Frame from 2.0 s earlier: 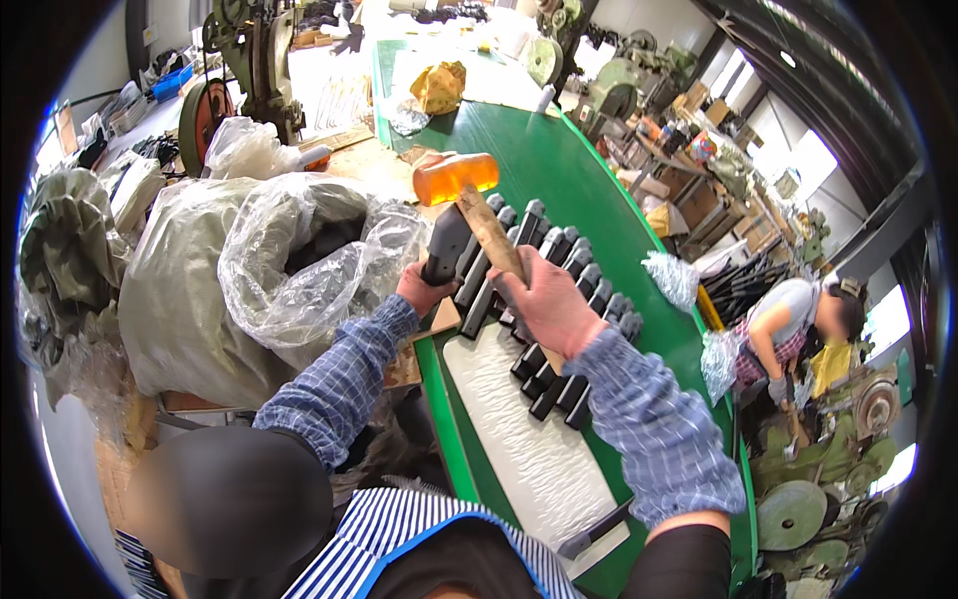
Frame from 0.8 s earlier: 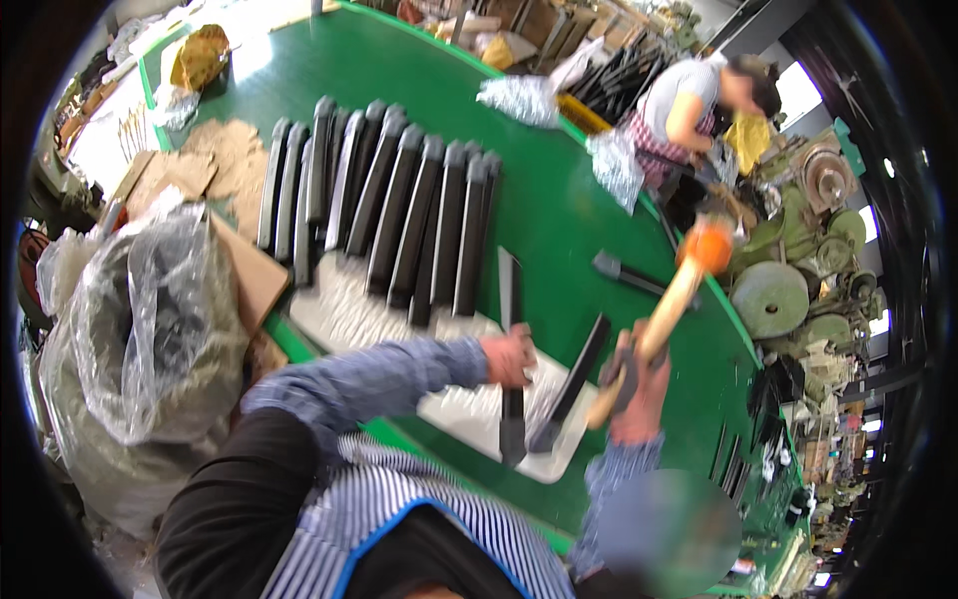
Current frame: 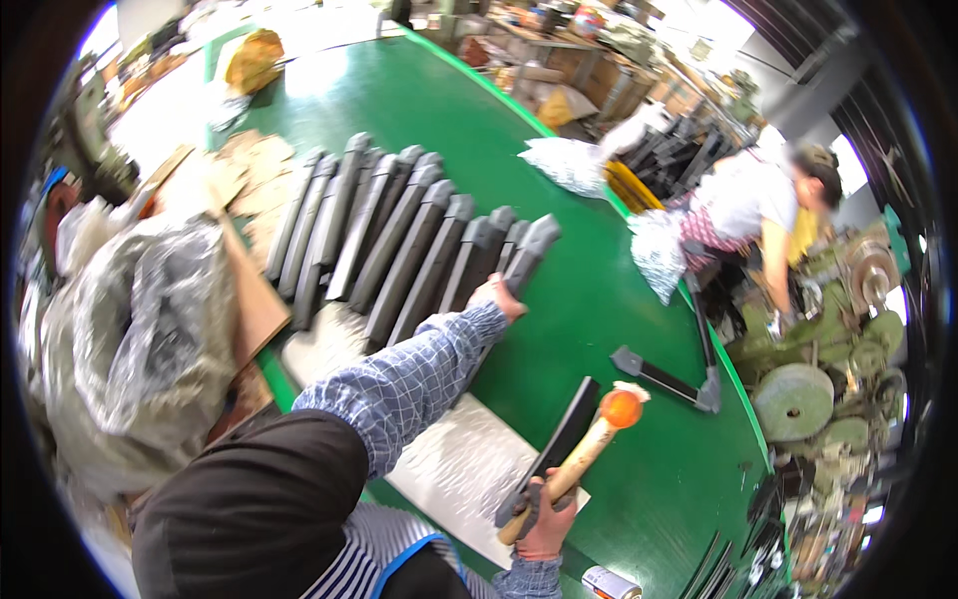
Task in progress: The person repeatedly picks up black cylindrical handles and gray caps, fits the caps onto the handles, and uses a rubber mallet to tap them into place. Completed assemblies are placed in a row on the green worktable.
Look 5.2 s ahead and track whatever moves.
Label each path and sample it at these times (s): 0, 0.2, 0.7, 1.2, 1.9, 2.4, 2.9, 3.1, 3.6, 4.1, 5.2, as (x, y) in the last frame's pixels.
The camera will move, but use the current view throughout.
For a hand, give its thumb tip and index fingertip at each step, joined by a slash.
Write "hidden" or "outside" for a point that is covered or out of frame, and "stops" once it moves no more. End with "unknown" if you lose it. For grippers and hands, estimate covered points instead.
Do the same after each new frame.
orange-headed mallet with wooden handle: (578, 458) (554, 465) (194, 264) hidden (250, 277) (616, 479) (581, 469) (575, 482) (219, 308) (114, 153) (664, 431)
black handle with gray cap: (501, 297) (368, 259) (199, 276) (206, 278) (223, 283) (535, 435) (548, 442) stops
black handle with gray cap: hidden (465, 308) (465, 308) (465, 308) (465, 308) (465, 308) (467, 310) (402, 277) (210, 267) (221, 268) (499, 406)
left hand: (523, 313)/(495, 282) (410, 246)/(380, 215) (227, 281)/(219, 272) (228, 281)/(223, 271) (242, 306)/(229, 292) (524, 451)/(540, 460) (488, 304)/(461, 276) (424, 273)/(416, 253) (233, 282)/(228, 274) (242, 284)/(238, 271) (496, 422)/(496, 425)
right hand: (537, 480)/(552, 473) (526, 486)/(533, 481) (203, 345)/(225, 323) (45, 196)/(67, 173) (287, 389)/(304, 323) (588, 481)/(595, 484) (551, 479)/(558, 478) (542, 492)/(552, 491) (232, 370)/(250, 327) (143, 272)/(157, 234) (610, 452)/(629, 447)

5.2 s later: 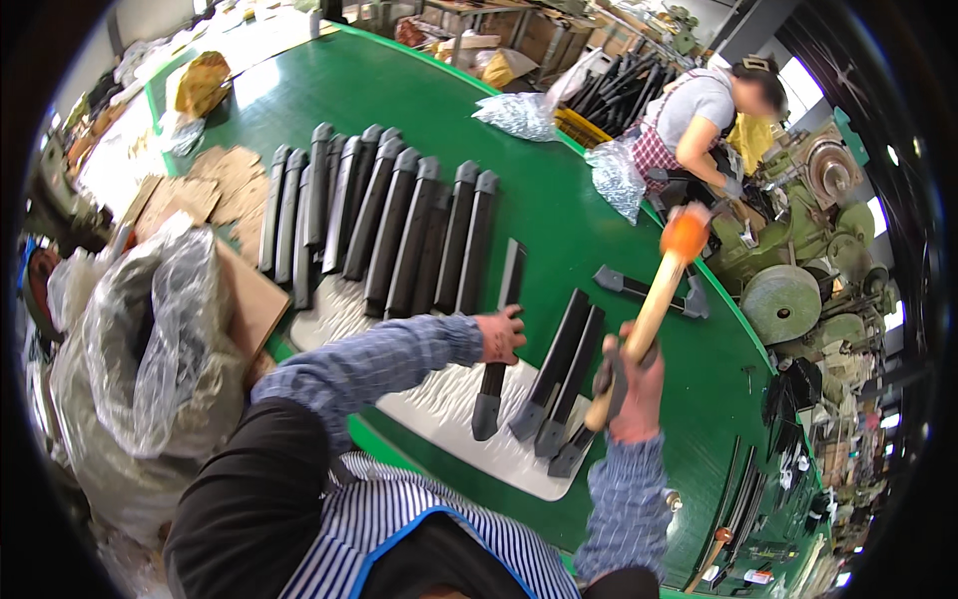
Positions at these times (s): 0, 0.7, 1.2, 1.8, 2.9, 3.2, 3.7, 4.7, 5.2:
orange-headed mallet with wooden handle: (653, 311) (610, 355) (336, 309) (63, 166) (644, 368) (633, 385) (578, 388) (138, 260) (160, 281)
black handle with gray cap: (500, 338) (558, 340) stops
black handle with gray cap: (476, 244) (494, 247) (202, 273) (202, 273) (510, 316) (554, 325) (565, 310) stops
black handle with gray cap: (455, 237) (455, 237) (455, 237) (455, 237) (455, 237) (455, 237) (475, 244) (195, 273) (200, 277)
left hand: (501, 354)/(502, 358) (512, 250)/(492, 233) (230, 282)/(220, 276) (235, 281)/(227, 279) (487, 328)/(501, 336) (540, 320)/(558, 319) (489, 240)/(472, 225) (232, 282)/(221, 276) (236, 283)/(221, 272)
right hand: (609, 339)/(625, 334) (590, 372)/(595, 370) (341, 373)/(357, 330) (73, 262)/(91, 215) (595, 376)/(612, 374) (596, 396)/(610, 398) (549, 411)/(560, 405) (163, 293)/(171, 226) (197, 323)/(199, 277)

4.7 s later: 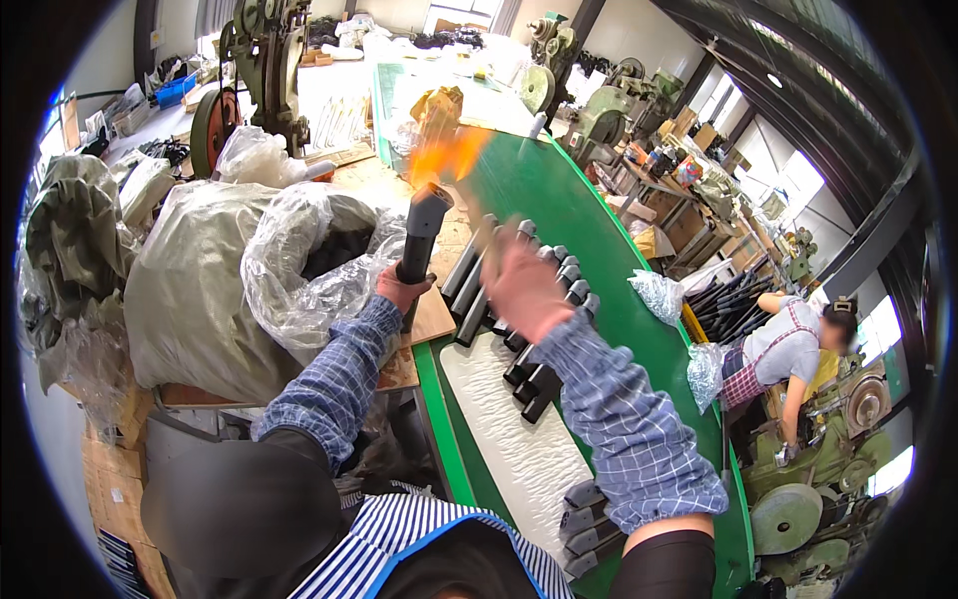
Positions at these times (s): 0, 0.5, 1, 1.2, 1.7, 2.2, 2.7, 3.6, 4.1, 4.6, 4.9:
orange-headed mallet with wooden handle: (479, 225) (461, 247) (695, 444) (661, 494) (636, 475) (638, 511) (612, 418) (622, 109) (644, 377) (624, 561) (646, 529)
black handle with gray cap: (416, 255) (422, 262) (577, 395) (609, 430) (627, 439) stops
black handle with gray cap: (571, 348) (571, 348) (571, 348) (571, 348) (558, 366) (572, 389) (430, 249) (413, 269) (483, 327) (616, 431) (637, 446)
left hand: (433, 284)/(420, 272) (435, 286)/(425, 269) (556, 405)/(562, 410) (588, 443)/(587, 451) (562, 377)/(573, 346) (583, 382)/(581, 368) (443, 269)/(434, 259) (431, 288)/(422, 280) (465, 336)/(479, 323) (590, 438)/(600, 440) (598, 410)/(615, 406)
right hand: (491, 261)/(517, 230) (473, 294)/(489, 269) (659, 450)/(668, 450) (635, 491)/(641, 495) (613, 476)/(616, 478) (613, 509)/(615, 512) (584, 440)/(584, 439) (546, 146)/(550, 157) (608, 411)/(616, 399) (606, 556)/(609, 560) (629, 528)/(634, 531)

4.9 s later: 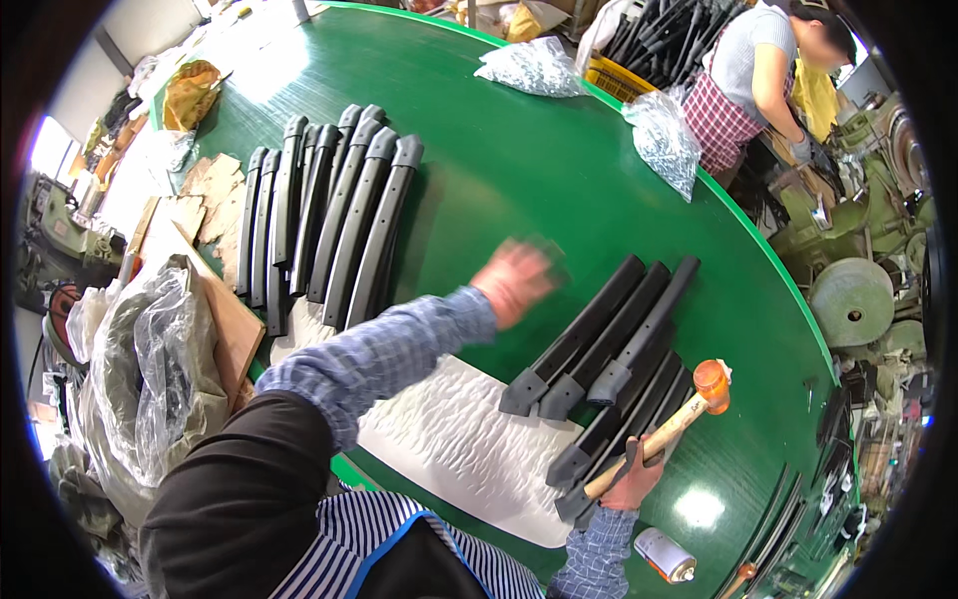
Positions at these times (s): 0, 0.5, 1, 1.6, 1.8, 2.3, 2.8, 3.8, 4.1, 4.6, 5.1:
orange-headed mallet with wooden handle: (662, 434) (629, 451) (206, 421) hidden (93, 376) (576, 444) (641, 501) (702, 419) (722, 284) (672, 338) (396, 405)
black handle with gray cap: (606, 338) (606, 338) (606, 338) (606, 338) (606, 338) (606, 338) (606, 338) (606, 338) (703, 291) stops
black handle with gray cap: (383, 228) (377, 232) (170, 312) (175, 313) (177, 304) (348, 361) (550, 310) (627, 331) stops
black handle with gray cap: (356, 225) (356, 225) (356, 225) (356, 225) (356, 225) (356, 225) (356, 225) (380, 253) (380, 249) (390, 275) (182, 306)
left hand: (513, 288)/(537, 268) (386, 229)/(363, 206) (196, 321)/(192, 313) (199, 320)/(196, 313) (201, 313)/(196, 306) (347, 359)/(360, 348) (515, 327)/(545, 312) (406, 253)/(399, 209) (398, 256)/(393, 213) (406, 274)/(399, 251) (200, 316)/(192, 310)
right hand: (634, 444)/(645, 439) (583, 463)/(605, 448) (222, 466)/(239, 433) unknown

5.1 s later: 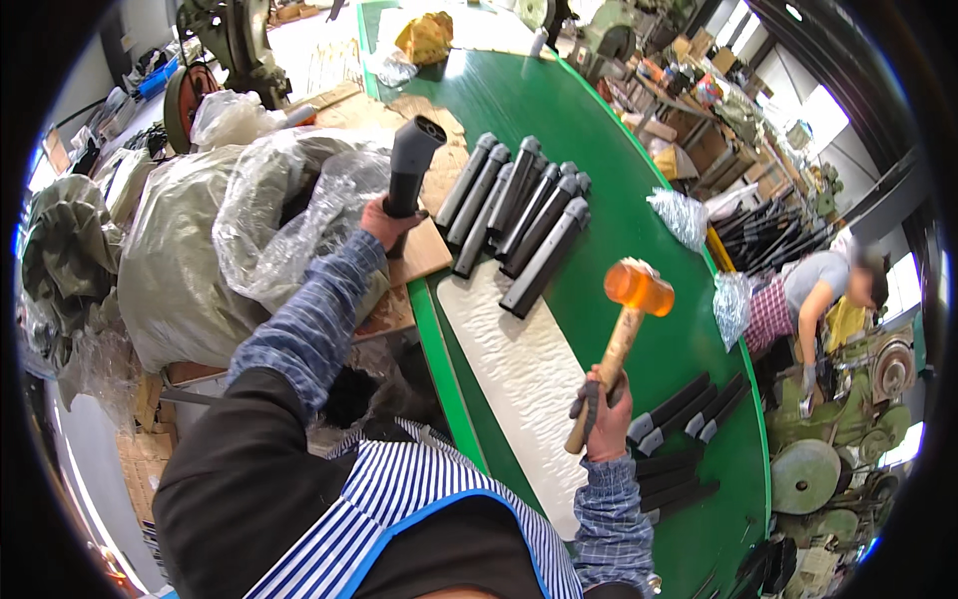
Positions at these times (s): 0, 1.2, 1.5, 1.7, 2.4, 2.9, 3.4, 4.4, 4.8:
orange-headed mallet with wooden handle: (614, 352) (547, 51) (586, 264) (672, 390) (651, 461) (657, 409) (590, 63) (437, 189) (692, 399)
black handle with gray cap: (404, 192) (393, 187) (428, 207) (574, 322) (645, 396) stops
black handle with gray cap: (545, 258) (545, 258) (545, 258) (545, 258) (546, 239) (518, 199) (383, 190) (373, 193) (596, 318)
left hand: (426, 213)/(414, 203) (405, 216)/(396, 205) (442, 241)/(443, 226) (576, 327)/(590, 331) (554, 255)/(561, 230) (530, 208)/(520, 181) (407, 209)/(404, 199) (400, 213)/(395, 205) (580, 337)/(590, 344)
right hand: (591, 375)/(595, 376) (478, 159)/(504, 150) (575, 323)/(599, 303) (634, 405)/(648, 405) (625, 460)/(631, 466) (622, 426)/(627, 424) (558, 154)/(580, 137) (453, 238)/(472, 212) (655, 403)/(664, 405)

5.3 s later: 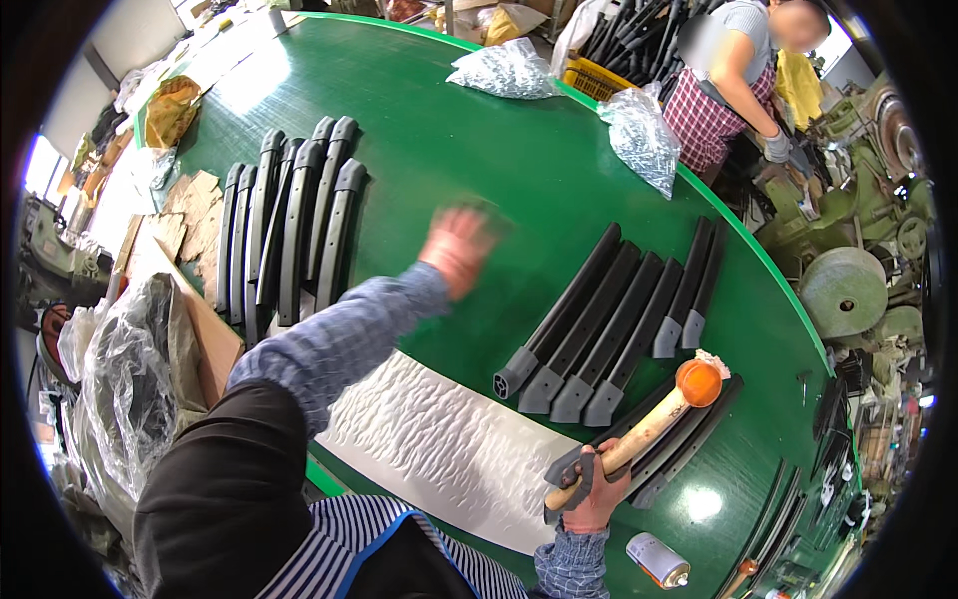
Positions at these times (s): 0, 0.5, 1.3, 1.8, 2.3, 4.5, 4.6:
orange-headed mallet with wooden handle: (641, 434) (584, 451) (52, 372) (111, 426) (109, 390) (92, 436) (92, 447)
black handle with gray cap: (338, 237) (332, 257) (163, 325) (171, 320) (153, 339) hidden hidden
left hand: (466, 257)/(483, 228) (344, 261)/(329, 242) (182, 343)/(177, 336) (188, 344)/(178, 333) (171, 345)/(165, 341) (181, 342)/(176, 333) (183, 340)/(177, 331)
right hand: (585, 452)/(601, 452) (522, 481)/(538, 477) (93, 437)/(87, 386) (125, 439)/(113, 397) (159, 436)/(149, 389) (107, 464)/(91, 408) (101, 469)/(89, 416)

